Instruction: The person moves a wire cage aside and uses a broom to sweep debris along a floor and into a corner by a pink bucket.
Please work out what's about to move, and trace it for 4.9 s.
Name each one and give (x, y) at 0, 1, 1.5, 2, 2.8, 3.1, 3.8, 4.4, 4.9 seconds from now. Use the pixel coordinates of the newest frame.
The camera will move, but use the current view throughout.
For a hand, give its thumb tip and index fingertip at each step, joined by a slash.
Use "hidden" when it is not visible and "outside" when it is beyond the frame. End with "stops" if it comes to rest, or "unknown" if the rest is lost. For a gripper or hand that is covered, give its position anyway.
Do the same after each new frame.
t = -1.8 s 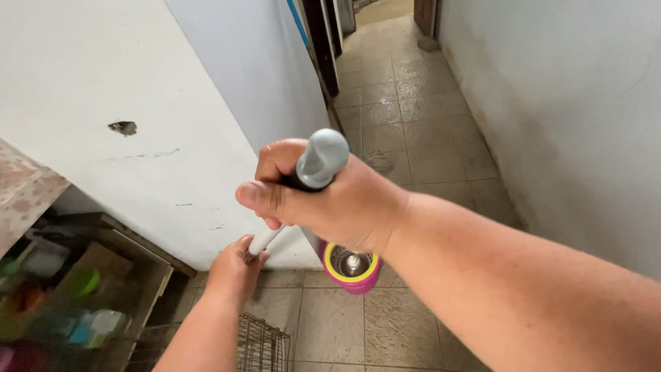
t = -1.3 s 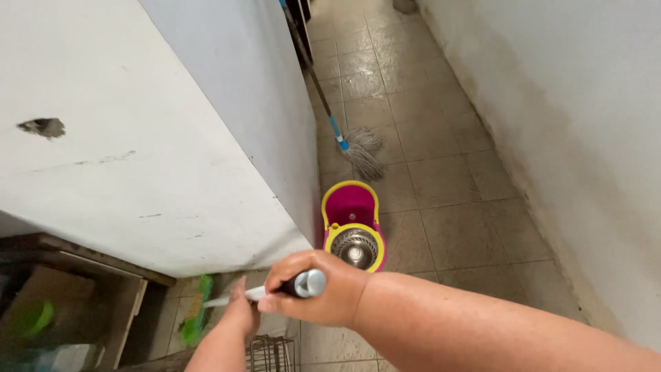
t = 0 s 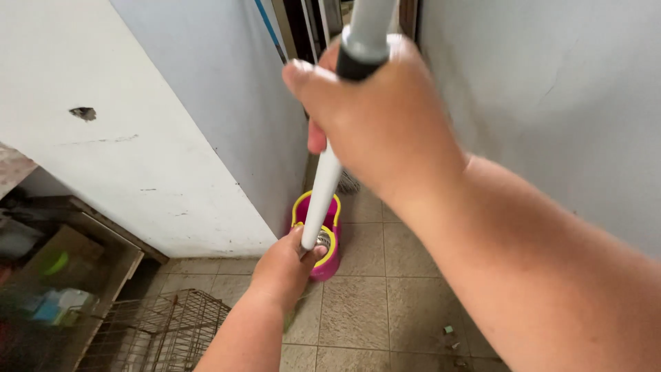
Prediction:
green broom with white handle: (317, 212) outside outside outside (587, 370) outside (639, 333) outside outside
left hand: (321, 247)/(313, 241) outside/(287, 367) outside/(329, 357) outside (521, 369)/(505, 345) (454, 369)/(434, 340) (338, 357)/(338, 352) outside outside
right hand: (295, 80)/(322, 94) outside outside outside (606, 320)/(619, 344) (599, 313)/(610, 328) (655, 299)/outside (498, 342)/(505, 352) (341, 368)/(351, 370)

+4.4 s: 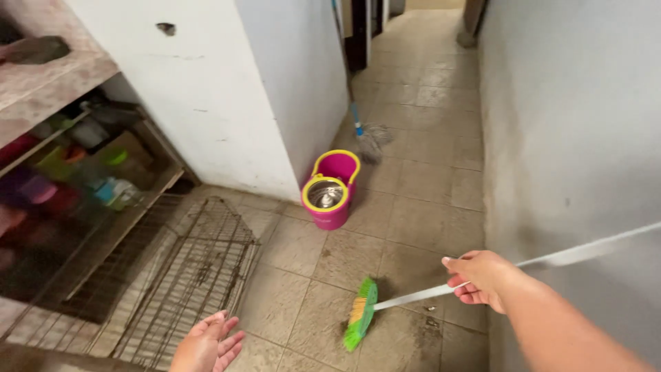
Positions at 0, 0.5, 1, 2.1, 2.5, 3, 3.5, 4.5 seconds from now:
green broom with white handle: (444, 289) (366, 310) (366, 310) hidden hidden hidden hidden hidden
rusty wire cage: (165, 284) (165, 284) (165, 284) (165, 284) (165, 284) (165, 284) (159, 267) (138, 259)
left hand: (220, 315)/(226, 316) outside outside outside outside (20, 362)/outside outside outside/(7, 360)
right hand: (446, 261)/(451, 272) (315, 253)/(323, 260) (226, 259)/(235, 265) (89, 290)/(105, 288) (77, 303)/(92, 295) (66, 278)/(94, 269) (78, 275)/(92, 273) (93, 241)/(104, 242)

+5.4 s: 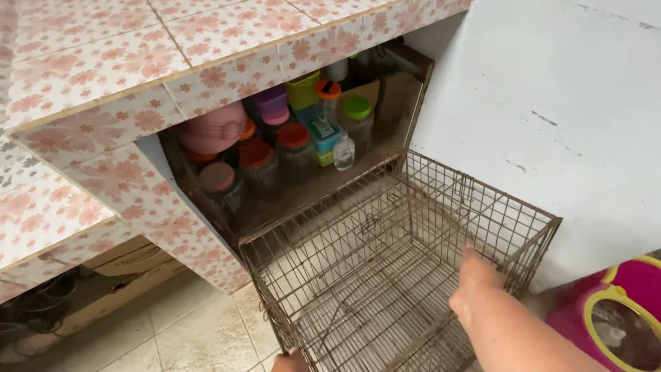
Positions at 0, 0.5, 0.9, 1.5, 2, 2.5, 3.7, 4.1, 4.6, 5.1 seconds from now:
rusty wire cage: (393, 263) (400, 265) (394, 264) (393, 248) (393, 229) (385, 228) (360, 205) stops
pink and yellow spin mop bucket: (611, 318) (611, 318) (611, 318) (611, 318) (611, 318) (611, 318) (611, 318) (611, 318) (611, 318) (626, 308)
left hand: (290, 320)/(293, 336) (302, 327)/(300, 338) (325, 324)/(297, 328) (356, 292)/(319, 288) (362, 272)/(324, 257) (354, 267)/(322, 250) (450, 234)/(439, 210) (450, 242)/(453, 219) (426, 249)/(429, 226) (425, 251)/(430, 228)
right hand: (473, 240)/(477, 266) (481, 268)/(507, 287) (480, 283)/(487, 290) (466, 261)/(518, 264) (473, 243)/(512, 228) (469, 245)/(507, 226) (475, 259)/(505, 248) (570, 362)/(591, 351) (591, 347)/(611, 348) (610, 341)/(601, 341)

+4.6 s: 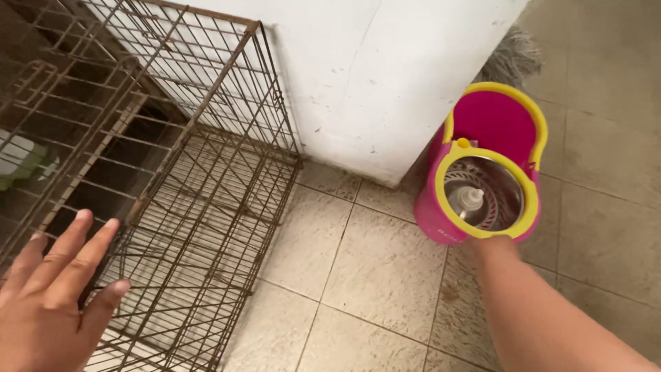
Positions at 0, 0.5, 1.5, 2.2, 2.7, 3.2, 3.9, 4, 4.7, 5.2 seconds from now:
pink and yellow spin mop bucket: (483, 167) (482, 156) (488, 228) (366, 237) (345, 231) (331, 243) stops
left hand: (126, 284)/(107, 230) (133, 285)/(114, 233) (143, 269)/(132, 192) (152, 293)/(139, 201) (152, 303)/(135, 209) outside unknown
right hand: (462, 235)/(482, 220) (479, 210)/(471, 211) (461, 281)/(455, 280) (362, 315)/(361, 314) (313, 325)/(313, 326) (5, 351)/(51, 237) outside outside unknown

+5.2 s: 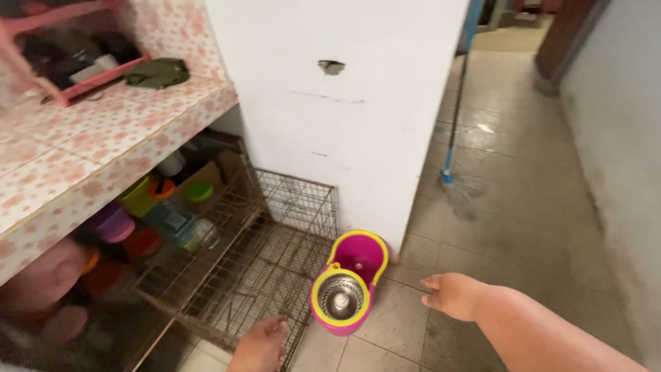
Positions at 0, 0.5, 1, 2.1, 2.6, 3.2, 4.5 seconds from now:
left hand: (283, 327)/(277, 325) (344, 322)/(343, 317) (439, 332)/(433, 327) outside outside outside outside
right hand: (427, 300)/(426, 283) outside outside outside outside unknown

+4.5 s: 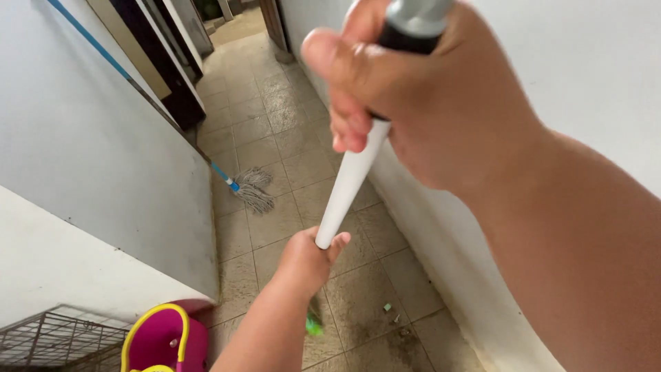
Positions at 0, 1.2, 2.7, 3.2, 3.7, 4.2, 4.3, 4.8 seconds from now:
green broom with white handle: (335, 215) (273, 142) outside (476, 361) outside outside (649, 371) (516, 264)
left hand: (346, 237)/(337, 243) (318, 204)/(305, 220) outside (437, 350)/(427, 328) outside outside outside/(542, 369) (475, 280)/(466, 270)
right hand: (331, 52)/(362, 74) (291, 25)/(303, 51) unknown

